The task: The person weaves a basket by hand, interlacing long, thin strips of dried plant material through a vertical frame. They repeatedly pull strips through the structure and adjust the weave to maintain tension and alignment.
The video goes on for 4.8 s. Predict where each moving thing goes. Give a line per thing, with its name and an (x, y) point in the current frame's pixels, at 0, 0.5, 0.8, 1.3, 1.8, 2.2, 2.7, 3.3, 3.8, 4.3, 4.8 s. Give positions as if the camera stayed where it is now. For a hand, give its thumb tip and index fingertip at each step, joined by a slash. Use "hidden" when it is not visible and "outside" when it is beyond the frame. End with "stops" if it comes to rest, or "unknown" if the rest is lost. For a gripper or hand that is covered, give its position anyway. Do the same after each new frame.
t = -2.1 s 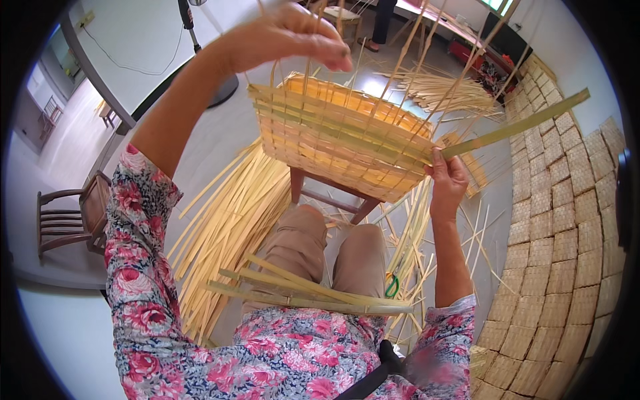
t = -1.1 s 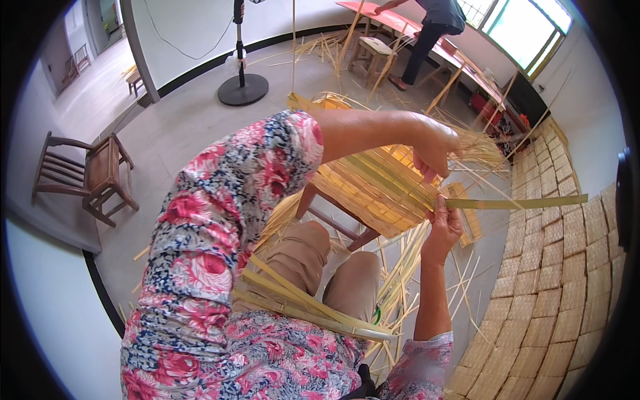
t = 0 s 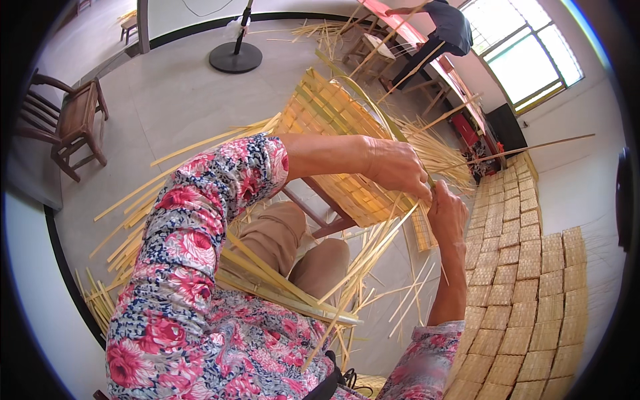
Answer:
woven bamboo basket: (350, 160) (357, 161) (357, 161) (351, 165) (355, 170) (350, 168) (361, 176) (362, 178) (366, 180) (370, 178) (365, 179)
green bamboo strip: (385, 118) (396, 130) (396, 128) (384, 133) (386, 138) (387, 140) (385, 147) (388, 146) (387, 148) (390, 143) (392, 152)
left hand: (410, 189)/(427, 197) (419, 16)/outside (376, 106)/(389, 94) (362, 107)/(363, 105) (369, 116)/(369, 110) (367, 116)/(365, 115) (363, 136)/(374, 131) (384, 135)/(378, 134) (375, 140)/(377, 138) (375, 134)/(378, 134) (372, 142)/(385, 139)
right hand: (435, 193)/(437, 196) (441, 195)/(448, 183) (449, 197)/(448, 198) (444, 197)/(444, 198) (446, 205)/(446, 205) (444, 210)/(445, 208) (409, 178)/(423, 160) (399, 131)/(401, 135) (401, 127)/(403, 132) (398, 141)/(400, 135) (399, 157)/(398, 154)

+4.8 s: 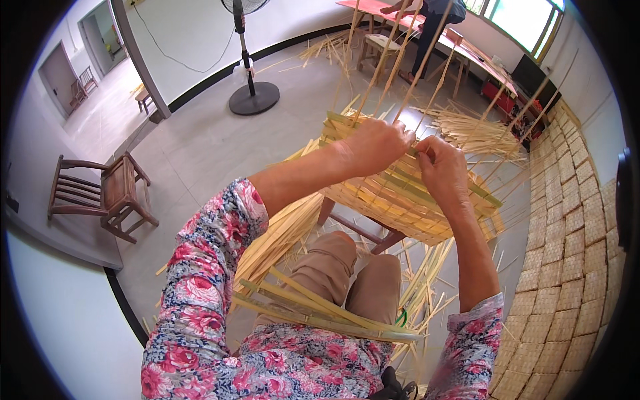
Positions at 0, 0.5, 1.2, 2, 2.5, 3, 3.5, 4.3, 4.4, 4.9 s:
woven bamboo basket: (400, 185) (400, 186) (400, 181) (400, 178) (400, 181) (409, 196) (409, 196) (393, 170) (385, 168) (422, 135)
green bamboo strip: (412, 150) (415, 151) (414, 144) (404, 140) (420, 133) (428, 118) (435, 102) stops
small bundle of green bamboo strips: (322, 313) (322, 313) (322, 313) (322, 313) (322, 313) (327, 317) (309, 312) (466, 119) (442, 131) (468, 98)
red-brown wooden stool: (360, 225) (360, 225) (360, 225) (360, 225) (360, 225) (360, 225) (360, 225) (362, 223) (359, 224) (390, 183)
left hand: (389, 146)/(401, 139) (391, 143)/(405, 139) (387, 136)/(398, 126) (418, 136)/(419, 127) (402, 148)/(399, 136) (323, 330)/(341, 303) (340, 300)/(349, 286) (366, 218)/(368, 211) (363, 218)/(365, 213) (406, 175)/(404, 169)
right hand: (421, 153)/(420, 150) (420, 152)/(423, 151) (428, 146)/(429, 136) (486, 196)/(478, 190) (492, 190)/(487, 186) (481, 227)/(486, 217) (344, 343)/(346, 336) (467, 193)/(462, 177) (458, 191)/(453, 181) (477, 149)/(469, 139)

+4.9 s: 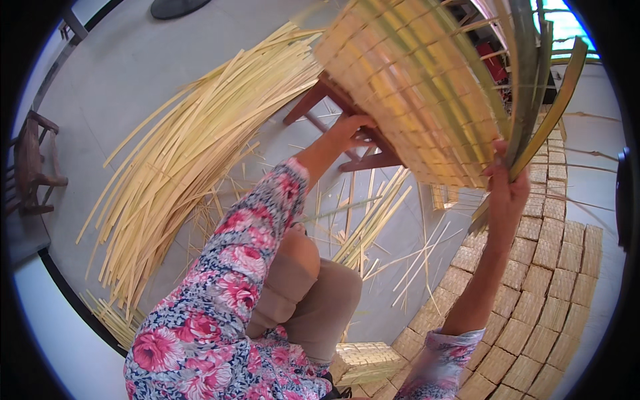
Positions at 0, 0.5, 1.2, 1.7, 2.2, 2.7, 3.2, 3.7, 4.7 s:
woven bamboo basket: (420, 90) (452, 121) (433, 108) (417, 98) stops
small bundle of green bamboo strips: (530, 100) (533, 128) (420, 211) (283, 328) (296, 347) (349, 316) (351, 261) (328, 245) (341, 215)
red-brown wooden stool: (345, 120) (373, 160) stops
low wooden chair with backrest: hidden (198, 293) hidden hidden (203, 311) (199, 362) (235, 302) (225, 292) (267, 358)
left hand: (373, 124)/(371, 113) (297, 165)/(295, 151) (201, 315)/(198, 299) (201, 333)/(192, 319) (208, 329)/(192, 318) (216, 320)/(205, 294) (234, 242)/(228, 216) (244, 246)/(234, 225) (354, 200)/(355, 170)
right hand: (499, 163)/(496, 145) (525, 126)/(522, 114) (410, 248)/(407, 244) (340, 337)/(333, 323) (344, 362)/(336, 352) (411, 318)/(402, 312) (426, 277)/(418, 268) (403, 273)/(400, 263) (413, 267)/(405, 260)

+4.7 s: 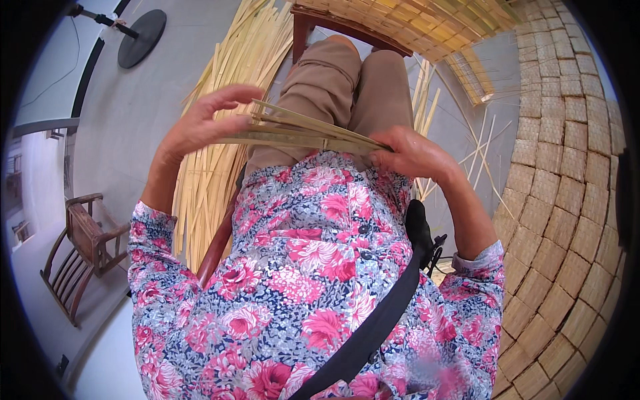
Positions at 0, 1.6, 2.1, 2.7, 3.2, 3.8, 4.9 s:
woven bamboo basket: (430, 22) (430, 22) (430, 22) (364, 34) (361, 32) (369, 39) (358, 45)
green bamboo strip: hidden (344, 57) (589, 160) (585, 93) (570, 69) (559, 68) (606, 114)
small bundle of green bamboo strips: (305, 132) (315, 179) stops
left hand: (245, 113)/(259, 92) outside unknown
right hand: (375, 160)/(371, 155) (436, 156)/(436, 154) (514, 119)/(512, 109) (481, 70)/(477, 80) (473, 63)/(471, 65) (470, 65)/(468, 65) (498, 78)/(493, 65)

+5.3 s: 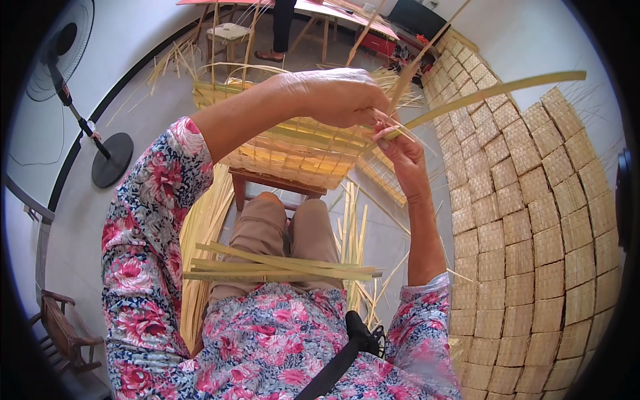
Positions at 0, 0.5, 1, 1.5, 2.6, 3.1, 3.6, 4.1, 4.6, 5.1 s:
woven bamboo basket: (285, 140) (273, 138) (263, 129) (245, 131) (245, 131) (275, 126) (266, 130) (273, 147) stops
green bamboo strip: (490, 92) (503, 99) (374, 68) (276, 71) (288, 83) (299, 85) (293, 89) (297, 97) (298, 102) (300, 97)
left hand: (370, 120)/(391, 119) (363, 131)/(373, 135) (355, 143)/(373, 142) outside (189, 68)/(196, 65) (261, 69)/(265, 55) (279, 82)/(280, 79) (288, 92)/(285, 96) (283, 95)/(283, 95) (283, 94)/(283, 93)
right hand: (382, 139)/(375, 137) (392, 131)/(387, 122) (387, 124)/(381, 118) (376, 108)/(371, 107) (399, 127)/(395, 126) (403, 127)/(395, 121) (329, 123)/(324, 108) (300, 82)/(299, 90) (313, 82)/(311, 83) (312, 77)/(311, 78)

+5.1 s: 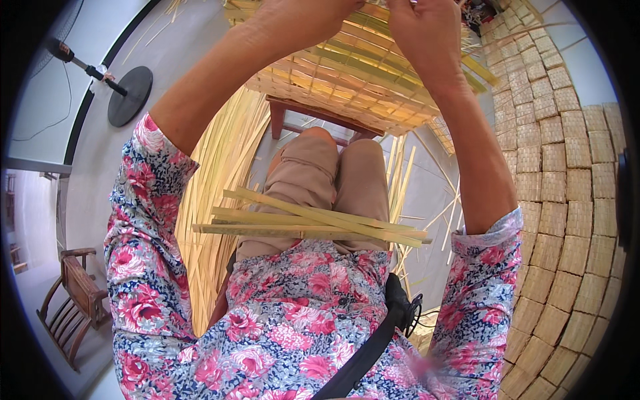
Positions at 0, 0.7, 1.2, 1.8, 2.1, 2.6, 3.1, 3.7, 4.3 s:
woven bamboo basket: (350, 70) (413, 45) (410, 43) (393, 34) (396, 44) (388, 46) (372, 36) (364, 26) (336, 35)
green bamboo strip: (372, 10) (407, 7) (392, 3) outside outside outside outside outside (376, 9)
left hand: (346, 3)/(346, 2) (409, 4)/outside outside (437, 16)/(436, 8) (428, 20)/(419, 14) (431, 17)/(431, 11) (348, 4)/outside (359, 1)/outside (364, 3)/outside
right hand: outside (505, 68)/(489, 51) (482, 60)/(472, 52) (481, 65)/(468, 60) (478, 64)/(464, 58) (475, 65)/(463, 57) (493, 74)/(487, 61) (499, 82)/(502, 74) outside

